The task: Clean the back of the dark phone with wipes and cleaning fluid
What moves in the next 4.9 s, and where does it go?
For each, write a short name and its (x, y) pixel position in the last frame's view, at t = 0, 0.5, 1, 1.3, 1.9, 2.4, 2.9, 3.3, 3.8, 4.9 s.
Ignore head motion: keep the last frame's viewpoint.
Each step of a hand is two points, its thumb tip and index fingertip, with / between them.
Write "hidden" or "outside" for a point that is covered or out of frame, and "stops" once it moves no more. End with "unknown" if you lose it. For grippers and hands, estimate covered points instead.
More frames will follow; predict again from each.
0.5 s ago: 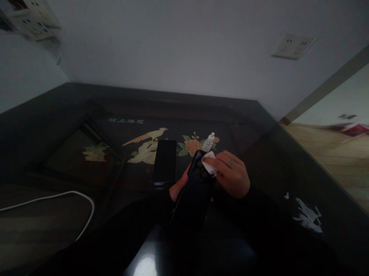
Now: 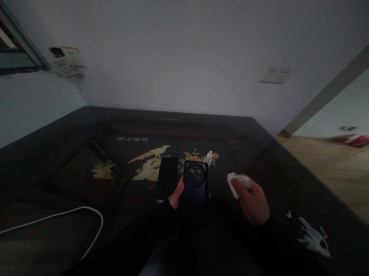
white cleaning wipe: (236, 183) (229, 205) (226, 204) (226, 202) (227, 202) (229, 201) (233, 192) (222, 180) (211, 195) (195, 197)
left hand: (184, 182)/(193, 171) (184, 182)/(187, 171) (183, 185)/(185, 173) (185, 184)/(189, 172) (174, 182)/(199, 183) (183, 174)/(201, 174) (182, 173)/(206, 177) (183, 176)/(208, 179) (185, 178)/(202, 178) (184, 177)/(198, 179)
right hand: (232, 179)/(231, 178) (225, 204)/(220, 204) (223, 205)/(218, 204) (223, 202)/(218, 203) (224, 203)/(220, 202) (226, 201)/(222, 199) (233, 189)/(231, 188) (226, 187)/(218, 175) (214, 199)/(204, 189) (200, 207)/(190, 193)

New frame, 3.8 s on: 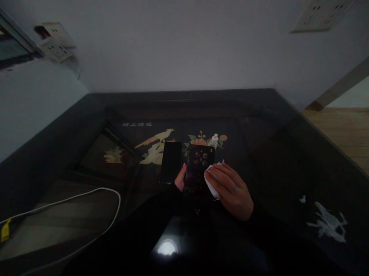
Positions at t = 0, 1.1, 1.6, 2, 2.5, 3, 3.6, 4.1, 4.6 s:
white cleaning wipe: (213, 181) (196, 182) (189, 185) (230, 185) (197, 188) (187, 209) (195, 205) (195, 193) (196, 185)
right hand: (216, 185)/(204, 175) (201, 192)/(191, 179) (192, 197)/(181, 183) (237, 190)/(222, 176) (200, 197)/(188, 183) (193, 220)/(178, 211) (201, 210)/(189, 202) (202, 200)/(187, 189) (197, 200)/(184, 186)

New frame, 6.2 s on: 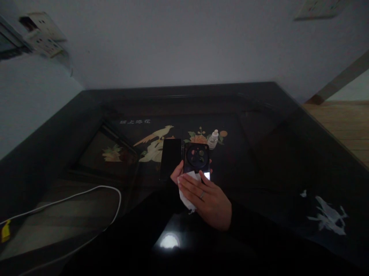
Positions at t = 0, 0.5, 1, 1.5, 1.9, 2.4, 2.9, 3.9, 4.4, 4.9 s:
dark phone with round camera module: (196, 175) (199, 172) (201, 174) (199, 174) (199, 176) (201, 176) (203, 179) (206, 180) (210, 187) (212, 191)
white cleaning wipe: (189, 190) (210, 202) (198, 184) (215, 182) (220, 179) (225, 168) (248, 148) (226, 151) (213, 160) (216, 163)
left hand: (183, 160)/(198, 156) (186, 159)/(208, 160) (188, 163)/(207, 164) (188, 160)/(204, 157) (189, 160)/(207, 158) (186, 162)/(211, 167) (191, 162)/(217, 168) (193, 165)/(219, 173) (197, 170)/(220, 177) (196, 169)/(216, 170)
right hand: (190, 199)/(177, 186) (216, 208)/(200, 199) (201, 192)/(188, 180) (222, 188)/(206, 178) (226, 185)/(211, 175) (230, 173)/(217, 160) (254, 149)/(242, 132) (227, 153)/(211, 153) (221, 162)/(208, 165) (218, 168)/(207, 172)

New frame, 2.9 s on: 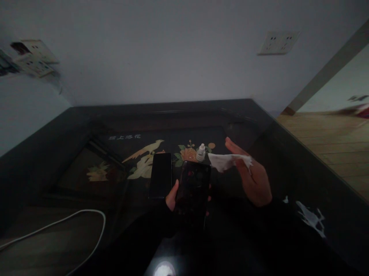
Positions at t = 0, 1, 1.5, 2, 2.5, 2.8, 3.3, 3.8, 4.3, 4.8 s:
dark phone with round camera module: (192, 194) (195, 195) (199, 201) (202, 206) (194, 196) (191, 194) (185, 192) (191, 194) (187, 192) (187, 193)
white cleaning wipe: (228, 162) (210, 165) (199, 174) (203, 178) (225, 150) (207, 162) (196, 186) (188, 182) (196, 176) (192, 189)
left hand: (179, 178)/(205, 182) (181, 181)/(207, 187) (186, 185)/(209, 190) (185, 185)/(205, 183) (178, 178)/(206, 182) (176, 174)/(203, 179) (169, 172)/(187, 167) (176, 175)/(184, 168) (180, 171)/(188, 167) (174, 175)/(189, 171)
right hand: (234, 162)/(222, 148) (211, 168)/(197, 168) (206, 176)/(195, 180) (204, 182)/(195, 187) (231, 147)/(214, 144) (211, 168)/(200, 157) (204, 193)/(188, 186) (194, 191)/(179, 181) (203, 183)/(189, 173) (200, 196)/(184, 188)

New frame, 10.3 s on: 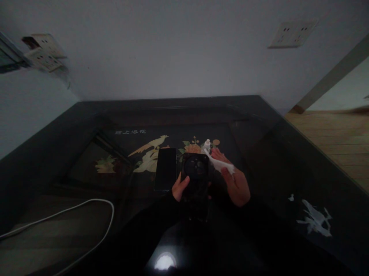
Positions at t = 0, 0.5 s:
white cleaning wipe: (220, 162) (228, 174)
right hand: (220, 169)/(210, 157) (235, 174)/(229, 173)

